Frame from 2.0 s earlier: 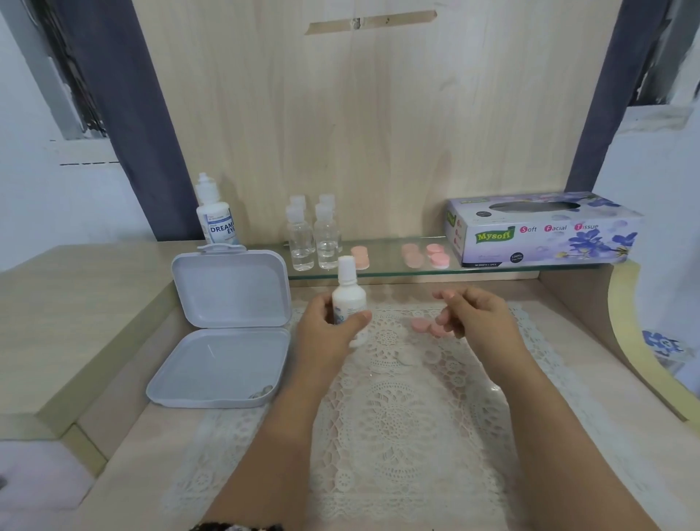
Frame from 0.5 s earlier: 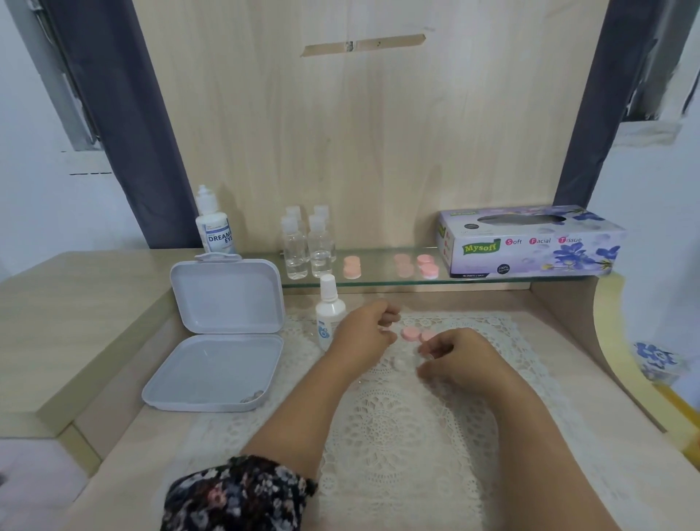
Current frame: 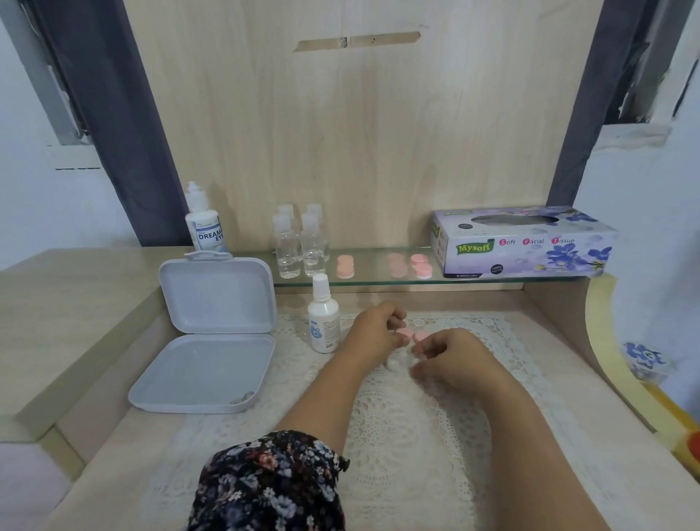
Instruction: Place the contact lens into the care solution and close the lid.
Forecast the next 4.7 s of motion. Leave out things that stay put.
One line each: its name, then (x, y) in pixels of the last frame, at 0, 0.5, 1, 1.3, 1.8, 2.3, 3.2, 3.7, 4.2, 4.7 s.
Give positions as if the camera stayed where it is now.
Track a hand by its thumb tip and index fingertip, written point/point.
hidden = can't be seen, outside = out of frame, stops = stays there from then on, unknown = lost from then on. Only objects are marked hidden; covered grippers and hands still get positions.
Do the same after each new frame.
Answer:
pink lens case cap: (405, 333) (386, 343) (387, 357) stops
left hand: (405, 338)/(404, 317) (388, 343)/(392, 328) (393, 355)/(395, 342) (395, 357)/(395, 343) (390, 359)/(397, 339) (400, 363)/(393, 330) (393, 363)/(392, 332) (402, 363)/(388, 328) (401, 363)/(389, 330) (398, 363)/(392, 334)

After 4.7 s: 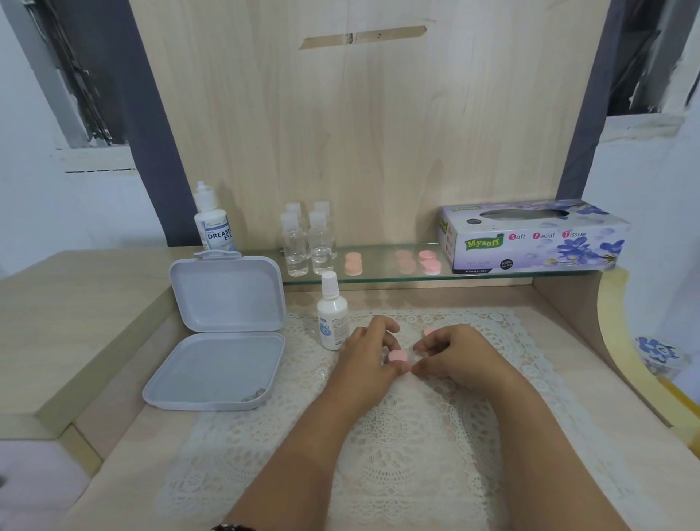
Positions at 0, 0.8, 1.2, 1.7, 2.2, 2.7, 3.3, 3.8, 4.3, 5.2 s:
pink lens case cap: (428, 331) (428, 331) (428, 331) (429, 332) (420, 337) (414, 353) stops
left hand: (408, 359)/(401, 331) (410, 360)/(399, 327) (411, 361)/(396, 327) (405, 361)/(394, 329) (405, 363)/(404, 349) stops
right hand: (410, 371)/(413, 353) (411, 370)/(412, 353) (411, 370)/(412, 354) (428, 330)/(437, 320) (418, 339)/(416, 331) (409, 358)/(405, 346) (421, 371)/(408, 332) (405, 363)/(406, 346) (407, 361)/(403, 346) (403, 366)/(416, 351)

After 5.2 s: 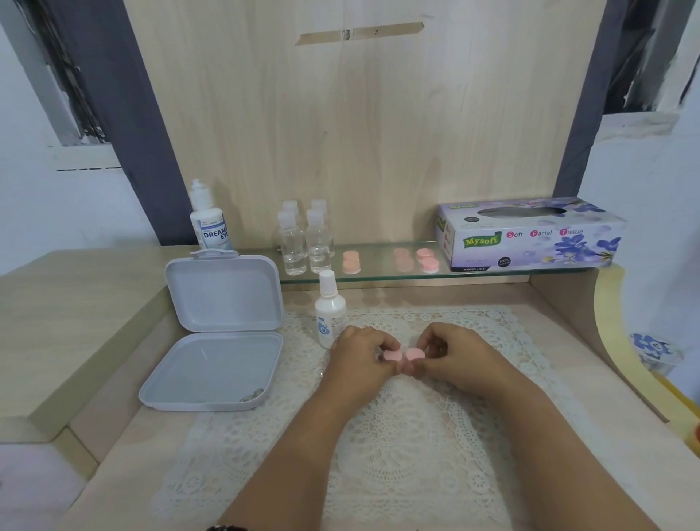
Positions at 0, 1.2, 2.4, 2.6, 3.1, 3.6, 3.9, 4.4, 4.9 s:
clear contact lens case base: (404, 360) (402, 360) (402, 360) (403, 359) (403, 359) (402, 359) (404, 357) (409, 324) (385, 265)
pink lens case cap: (393, 355) (392, 354) (392, 355) (392, 355) (392, 354) (391, 354) (393, 350) (402, 314) (380, 255)
pink lens case cap: (415, 354) (413, 353) (412, 353) (413, 353) (413, 353) (413, 353) (415, 354) (417, 326) (388, 267)
left hand: (404, 361)/(403, 346) (403, 364)/(402, 345) (403, 364)/(401, 345) (403, 363)/(401, 344) (404, 364)/(402, 344) (403, 362)/(400, 342) (400, 358)/(397, 334) (359, 354)/(344, 364) (345, 352)/(331, 361)
right hand: (401, 365)/(415, 349) (409, 361)/(403, 343) (408, 361)/(408, 351) (408, 362)/(410, 353) (408, 364)/(406, 350) (412, 360)/(405, 340) (405, 361)/(408, 354) (408, 331)/(420, 328) (383, 267)/(395, 260)

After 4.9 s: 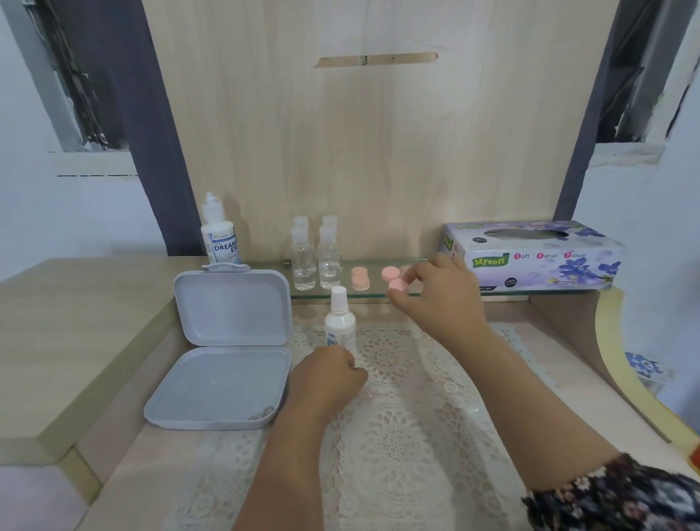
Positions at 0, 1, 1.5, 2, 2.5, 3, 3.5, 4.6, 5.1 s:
translucent contact lens case base: (412, 280) (411, 279) (419, 281) (421, 368) (414, 376) stops
translucent pale pink cap: (410, 271) (408, 271) (412, 273) (411, 364) (404, 372) stops
translucent pale pink cap: (413, 281) (413, 280) (426, 282) (431, 367) (424, 373) stops
left hand: (354, 369)/(341, 378) (354, 370)/(342, 380) (353, 371)/(341, 380) (381, 363)/(377, 374) (410, 367)/(409, 350) (406, 368)/(407, 354) (406, 371)/(404, 368) (393, 364)/(406, 356) (409, 368)/(407, 359)
right hand: (394, 284)/(405, 277) (414, 274)/(433, 277) (423, 279)/(431, 277) (428, 369)/(425, 360) (423, 377)/(415, 354) (412, 370)/(411, 356) stops

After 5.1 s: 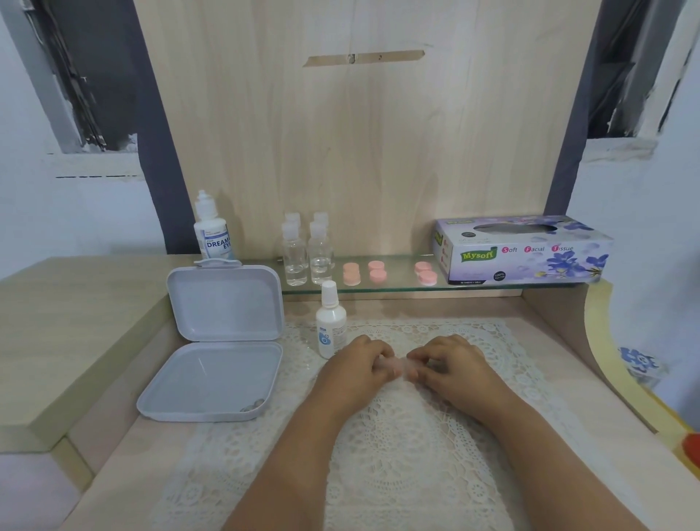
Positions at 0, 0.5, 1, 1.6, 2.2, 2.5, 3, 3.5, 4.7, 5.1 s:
translucent pale pink cap: (390, 366) (390, 364) (393, 365) (394, 364) (392, 365) (393, 366) (394, 365) (393, 367) (394, 364) (390, 343)
left hand: (399, 361)/(397, 353) (400, 364)/(392, 346) (398, 365)/(394, 341) (395, 360)/(403, 346) (398, 362)/(400, 354) (398, 361)/(401, 342) (396, 363)/(399, 344) (386, 362)/(401, 351) (399, 364)/(400, 342) (395, 341)/(397, 338)

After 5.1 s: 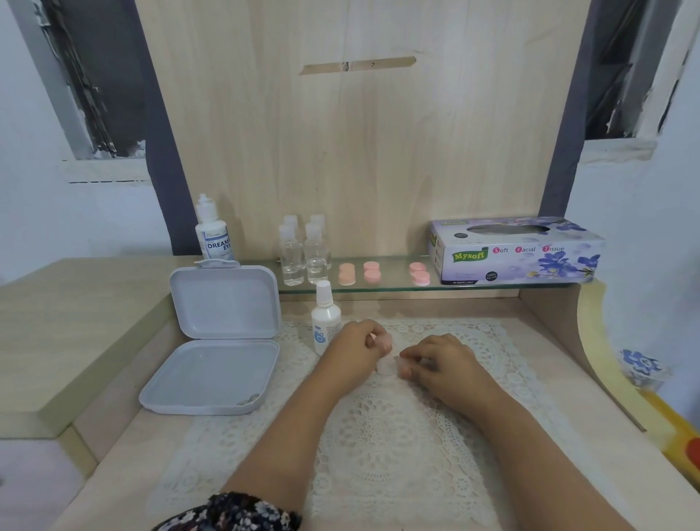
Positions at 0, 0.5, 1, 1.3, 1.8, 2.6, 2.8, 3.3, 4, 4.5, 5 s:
translucent pale pink cap: (383, 342) (402, 340) stops
left hand: (388, 340)/(390, 337) (402, 339)/(406, 329) (398, 359)/(387, 345) (391, 366)/(382, 353) stops

